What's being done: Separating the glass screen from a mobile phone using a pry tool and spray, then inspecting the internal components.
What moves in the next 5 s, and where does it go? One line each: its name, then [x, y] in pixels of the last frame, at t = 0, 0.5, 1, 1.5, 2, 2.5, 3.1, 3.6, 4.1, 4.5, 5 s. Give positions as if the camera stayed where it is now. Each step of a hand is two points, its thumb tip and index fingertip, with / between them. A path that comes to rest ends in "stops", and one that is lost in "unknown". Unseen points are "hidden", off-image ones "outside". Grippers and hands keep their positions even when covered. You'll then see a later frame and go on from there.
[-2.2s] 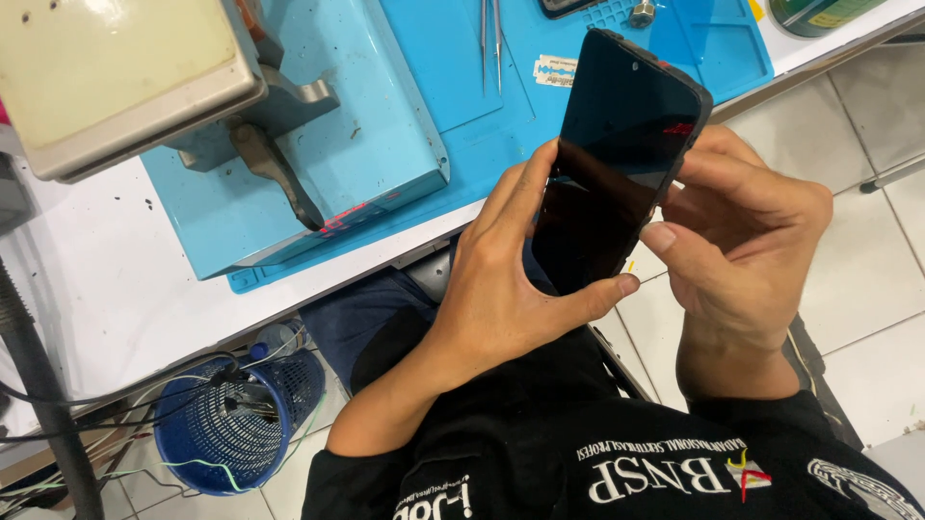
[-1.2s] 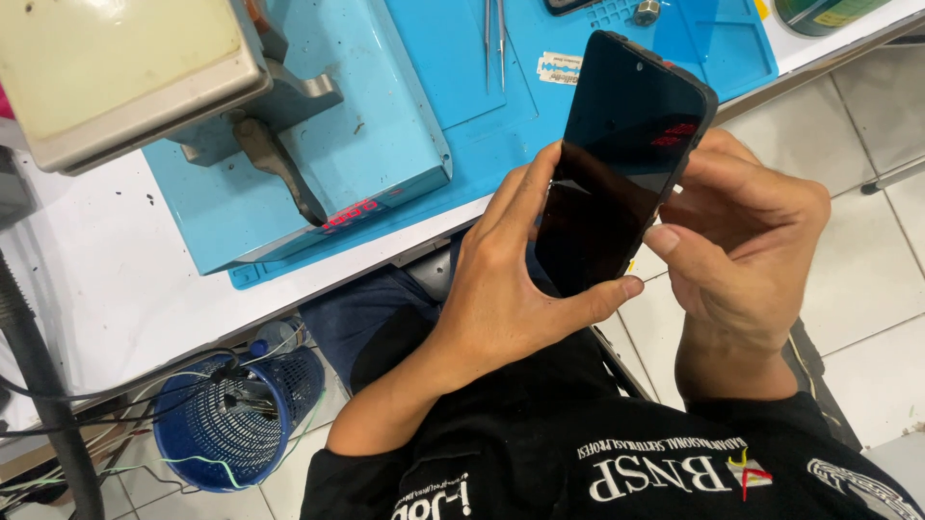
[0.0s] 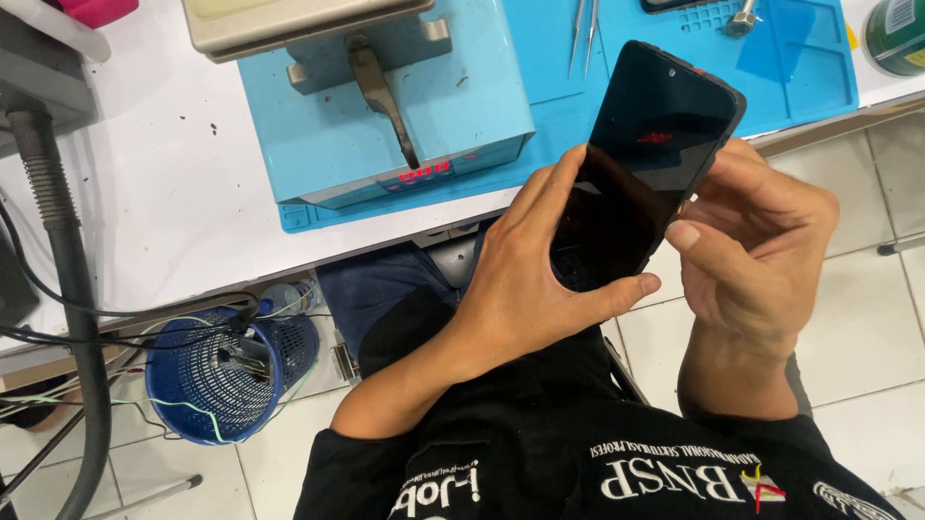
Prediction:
left hand: [650, 284]/[585, 141] [653, 279]/[587, 140] [662, 274]/[594, 137] [659, 270]/[594, 136] stops
right hand: [674, 229]/[692, 156] [677, 225]/[690, 154] [683, 221]/[699, 148] [680, 218]/[692, 150] [678, 217]/[690, 147] [675, 215]/[686, 150] [672, 216]/[686, 146] [675, 215]/[689, 146] stops

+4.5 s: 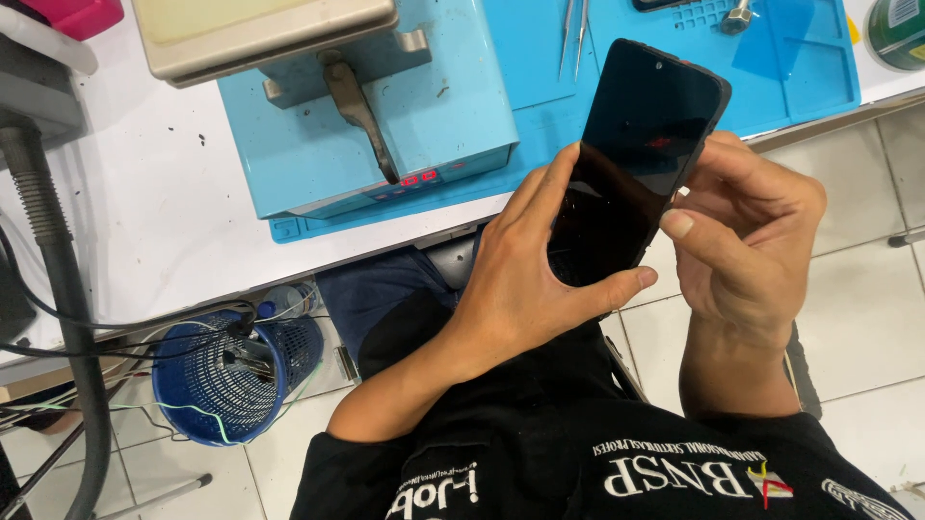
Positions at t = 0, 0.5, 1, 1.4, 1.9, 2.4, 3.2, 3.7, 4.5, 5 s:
black Samsung smartphone with open back: [633, 166] [633, 167] [632, 166] [639, 163] [632, 233] [606, 243] [609, 187] [640, 227] [634, 194] [631, 191]
left hand: [647, 275]/[579, 137] [647, 275]/[580, 136] [647, 275]/[577, 138] [652, 271]/[567, 136] [638, 234]/[606, 145] [618, 205]/[606, 181] [464, 192]/[473, 131] [491, 362]/[706, 144] [527, 280]/[673, 110] [519, 282]/[679, 100]
right hand: [666, 217]/[676, 148] [667, 216]/[678, 148] [666, 216]/[676, 148] [669, 231]/[687, 144] [680, 244]/[667, 186] [673, 260]/[658, 214] [880, 295]/[770, 168] [845, 357]/[756, 141] [891, 387]/[821, 75] [809, 396]/[791, 122]

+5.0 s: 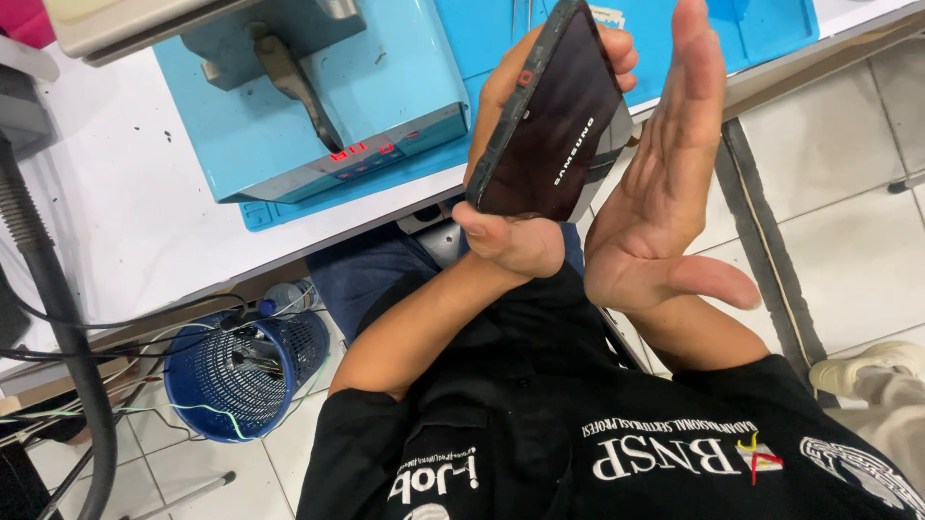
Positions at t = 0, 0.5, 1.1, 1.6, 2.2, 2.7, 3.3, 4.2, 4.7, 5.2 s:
black Samsung smartphone with open back: [556, 127] [562, 119] [560, 134] [638, 104] [587, 144] [572, 185] [573, 187] [569, 204] stops
left hand: [454, 225]/[599, 33] [456, 223]/[616, 44] [471, 255]/[606, 49] [667, 37]/outside [473, 61]/[668, 25] [498, 111]/[638, 97] [517, 110]/[627, 97] [551, 120]/[617, 168] [528, 123]/[575, 141] [540, 118]/[606, 136]
right hand: [746, 314]/[715, 45] [697, 329]/[709, 99] [756, 286]/[817, 55] [627, 208]/[637, 83] [702, 152]/[573, 148] [607, 145]/[625, 148] [610, 149]/[622, 157] [595, 168]/[594, 186] [623, 174]/[628, 186] [615, 170]/[607, 174]

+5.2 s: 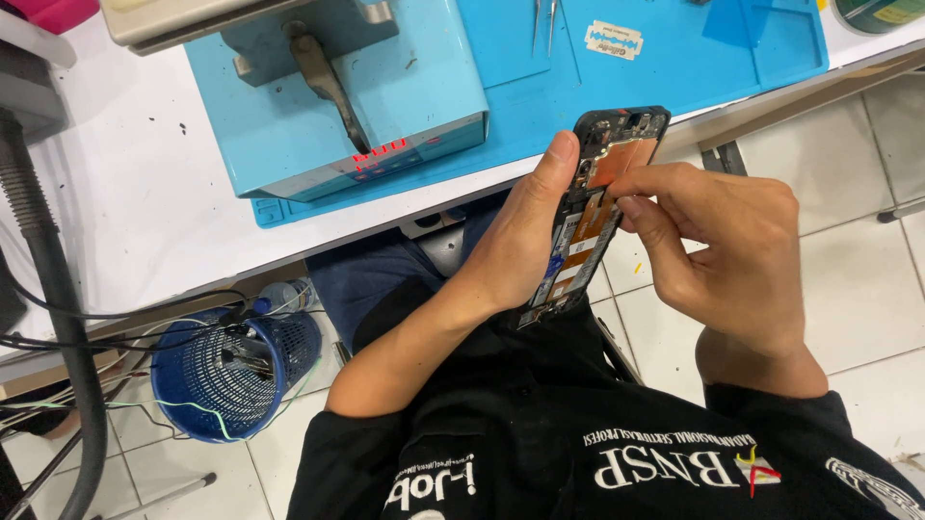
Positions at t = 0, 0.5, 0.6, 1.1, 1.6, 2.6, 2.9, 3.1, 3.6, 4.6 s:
black Samsung smartphone with open back: [590, 217] [589, 192] [592, 187] [593, 166] [582, 156] [608, 146] [611, 123] [622, 84] [698, 53] [715, 64]
left hand: [567, 136]/[624, 156] [540, 101]/[660, 126] [532, 85]/[658, 109] [521, 62]/[633, 54] [490, 68]/[621, 64] [513, 86]/[643, 46] [512, 68]/[646, 17] [502, 33]/[644, 3] outside [682, 12]/outside
right hand: [632, 189]/[624, 193] [679, 208]/[689, 198] [645, 253]/[644, 245] [611, 261]/[619, 252] [619, 241]/[629, 241] [577, 279]/[670, 138] [604, 238]/[690, 97] [605, 210]/[705, 53] [729, 160]/[717, 11] [800, 174]/[722, 51]

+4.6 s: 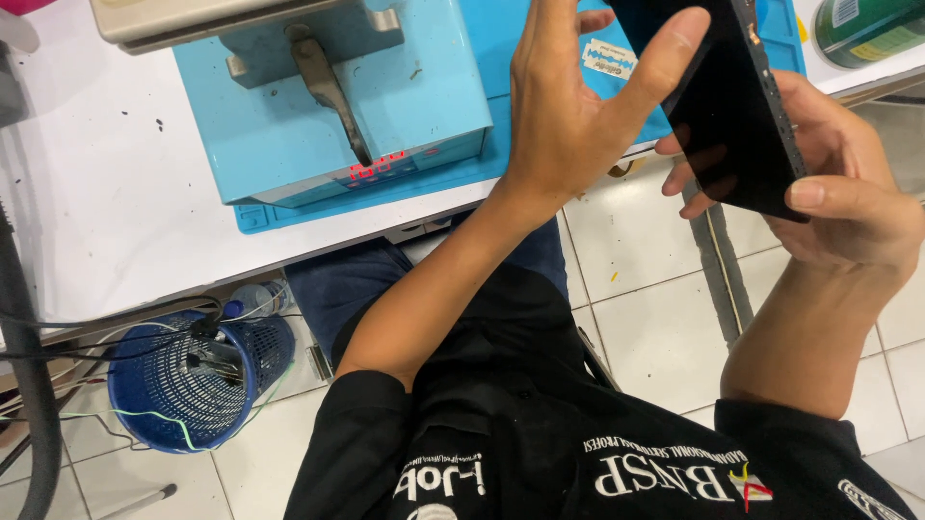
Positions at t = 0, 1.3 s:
black Samsung smartphone with open back: [715, 87] [664, 105]
left hand: [689, 35]/outside [618, 75]/[715, 15]
right hand: [792, 197]/[717, 74] [762, 265]/[807, 72]

